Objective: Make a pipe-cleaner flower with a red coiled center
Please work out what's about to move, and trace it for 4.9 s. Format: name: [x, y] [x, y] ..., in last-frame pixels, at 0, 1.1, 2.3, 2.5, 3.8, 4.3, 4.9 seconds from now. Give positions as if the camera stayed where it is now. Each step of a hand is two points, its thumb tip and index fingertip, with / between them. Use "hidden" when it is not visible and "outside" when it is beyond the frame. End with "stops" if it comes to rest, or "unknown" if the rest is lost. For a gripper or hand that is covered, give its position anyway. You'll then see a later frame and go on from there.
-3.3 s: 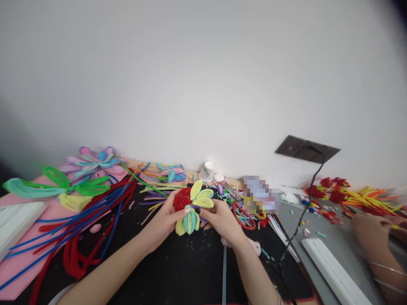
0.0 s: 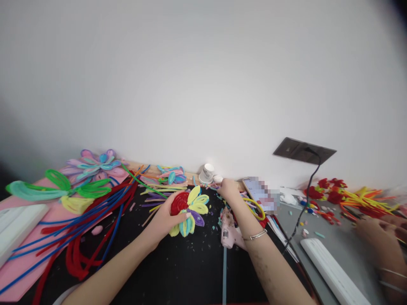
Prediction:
pipe-cleaner flower with red coiled center: [189, 210] [194, 223] [194, 225] [194, 225] [189, 206] [192, 212] [194, 222]
pink hot glue gun: [229, 231] [229, 231] [229, 231] [229, 231] [229, 229] [248, 207] [220, 211]
purple pipe-cleaner petal: hidden [203, 199] [198, 205] [198, 207] [184, 186] [198, 195] [205, 203]
left hand: [192, 212]/[187, 191] [195, 226]/[195, 202] [195, 228]/[198, 206] [194, 229]/[197, 206] [190, 207]/[184, 186] [192, 212]/[188, 198] [191, 222]/[194, 204]
right hand: [220, 189]/[221, 186] [206, 200]/[201, 200] [204, 204]/[195, 199] [201, 204]/[197, 201] [244, 241]/[236, 232] [242, 216]/[236, 212] [216, 221]/[222, 237]

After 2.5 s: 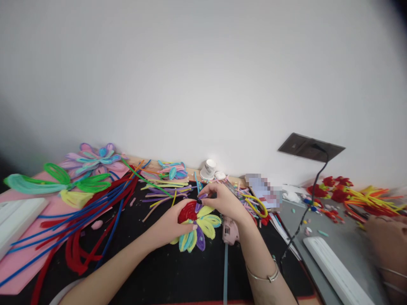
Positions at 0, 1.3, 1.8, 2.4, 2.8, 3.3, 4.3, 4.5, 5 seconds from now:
pipe-cleaner flower with red coiled center: [196, 222] [190, 202] [194, 208] [196, 218] [195, 218] [195, 219] [173, 178] [172, 178] [178, 181]
pink hot glue gun: [230, 230] [231, 227] [253, 205] [223, 209] [223, 209] [222, 209] [230, 223] stops
purple pipe-cleaner petal: [200, 203] [186, 182] [200, 191] [207, 200] [207, 199] [207, 199] [171, 162] [170, 161] [180, 166]
left hand: [196, 226]/[199, 202] [192, 203]/[186, 182] [194, 209]/[190, 195] [193, 219]/[195, 201] [193, 218]/[197, 201] [192, 219]/[197, 202] [170, 184]/[164, 167] [169, 182]/[167, 168] [174, 186]/[172, 173]
right hand: [203, 201]/[199, 198] [246, 239]/[239, 229] [245, 214]/[240, 210] [219, 218]/[225, 235] [219, 218]/[225, 235] [220, 217]/[226, 233] [239, 237]/[234, 223] [236, 214]/[234, 209] [202, 188]/[196, 181]

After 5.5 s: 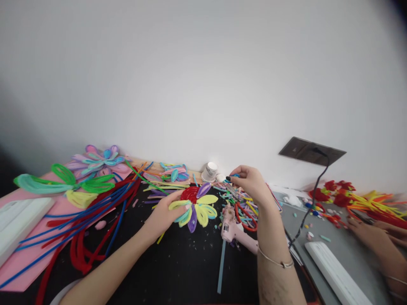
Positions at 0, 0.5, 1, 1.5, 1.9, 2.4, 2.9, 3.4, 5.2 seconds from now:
pipe-cleaner flower with red coiled center: [194, 206] [198, 219] [199, 224] [198, 221] [199, 222] [199, 221] [197, 223] [198, 237] [197, 226]
purple pipe-cleaner petal: [203, 190] [210, 206] [213, 211] [212, 209] [213, 211] [213, 208] [212, 210] [214, 226] [211, 215]
teal pipe-cleaner petal: [229, 180] [206, 201] [206, 204] [206, 200] [206, 203] [207, 200] [214, 184] [213, 197] hidden
light blue pipe-cleaner petal: hidden hidden hidden hidden hidden hidden hidden [217, 184] [205, 207]
left hand: [191, 204]/[191, 191] [194, 217]/[198, 203] [194, 223]/[200, 205] [194, 219]/[198, 201] [195, 221]/[199, 201] [195, 220]/[198, 200] [194, 220]/[198, 204] [195, 233]/[202, 220] [193, 222]/[194, 211]
right hand: [230, 180]/[229, 178] [213, 200]/[208, 199] [213, 201]/[206, 200] [211, 200]/[206, 196] [211, 202]/[209, 201] [211, 201]/[208, 199] [219, 184]/[217, 185] [221, 186]/[218, 185] [209, 207]/[209, 208]

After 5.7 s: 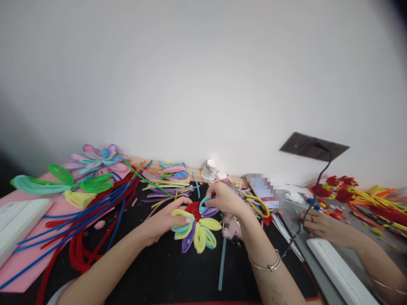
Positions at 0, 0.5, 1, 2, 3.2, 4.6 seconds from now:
pipe-cleaner flower with red coiled center: [196, 223] [196, 223] [194, 214] [196, 219] [197, 221] [198, 232]
pink hot glue gun: [231, 225] [231, 225] [231, 225] [233, 215] [223, 215] [234, 206]
purple pipe-cleaner petal: [211, 212] [212, 211] [209, 201] hidden hidden [216, 233]
light blue pipe-cleaner petal: [205, 204] [204, 206] [201, 195] [210, 202] [204, 207] [213, 219]
left hand: [193, 220]/[193, 206] [193, 219]/[195, 209] [190, 211]/[190, 198] [193, 213]/[194, 208] [194, 214]/[196, 210] [190, 220]/[191, 213]
right hand: [208, 204]/[210, 204] [208, 200]/[208, 200] [240, 209]/[238, 205] [226, 226]/[228, 227] [218, 223]/[225, 235] [240, 215]/[237, 208]

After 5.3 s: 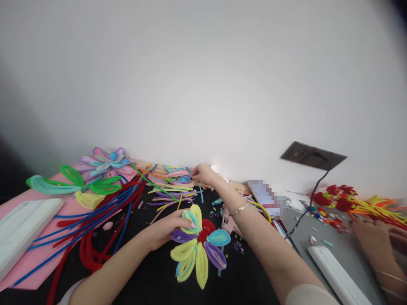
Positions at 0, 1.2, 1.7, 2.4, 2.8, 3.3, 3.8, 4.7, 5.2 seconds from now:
pipe-cleaner flower with red coiled center: [200, 241] [198, 228] [198, 230] [197, 230] [197, 230] [198, 222] [197, 217] [197, 219] [197, 220]
purple pipe-cleaner petal: [216, 255] [213, 236] [213, 241] [212, 241] [213, 241] [213, 228] [211, 221] hidden hidden
light blue pipe-cleaner petal: [219, 238] [214, 222] [215, 228] [214, 227] [215, 227] [213, 215] [210, 209] stops
blue and purple pipe-cleaner petal: hidden [215, 202] [206, 210] [204, 209] [203, 208] [200, 201] [197, 198] [194, 201] [195, 201]
left hand: [196, 227]/[197, 220] [197, 216]/[196, 212] [200, 220]/[198, 216] [199, 220]/[197, 216] [199, 220]/[197, 217] [197, 211]/[197, 210] [195, 209]/[194, 207] [197, 213]/[197, 211] [198, 215]/[197, 212]
right hand: [194, 178]/[193, 178] [220, 204]/[213, 201] [212, 210]/[209, 208] [210, 207]/[208, 206] [208, 209]/[206, 207] [238, 210]/[235, 204] unknown

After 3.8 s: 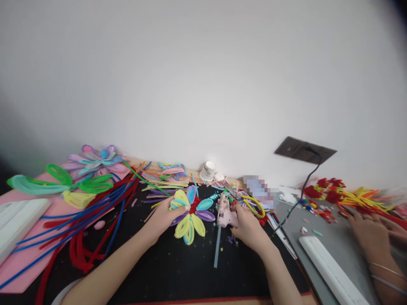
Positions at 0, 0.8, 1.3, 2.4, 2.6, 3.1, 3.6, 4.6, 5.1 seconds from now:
pipe-cleaner flower with red coiled center: [191, 213] [192, 215] [192, 216] [184, 197] [187, 202] [187, 205] stops
pink hot glue gun: [223, 215] [221, 211] [220, 210] [220, 224] stops
purple pipe-cleaner petal: [206, 216] hidden hidden [198, 191] [201, 198] [202, 202] stops
light blue pipe-cleaner petal: [205, 204] [205, 200] [204, 202] [193, 183] [197, 190] [197, 194] [197, 193] [200, 197] [199, 196]
blue and purple pipe-cleaner petal: [191, 194] [189, 196] [190, 197] [177, 181] [181, 186] [182, 189] [183, 189] [186, 189] [186, 188]
blue and pink pipe-cleaner petal: hidden hidden hidden hidden hidden [185, 164] [192, 162] [194, 190] [195, 187]
left hand: [189, 205]/[189, 203] [191, 208]/[192, 206] [192, 210]/[192, 207] [183, 196]/[182, 194] [185, 199]/[186, 197] [187, 201]/[187, 200] [186, 201]/[187, 200] [189, 202]/[188, 199] [189, 202]/[187, 197]

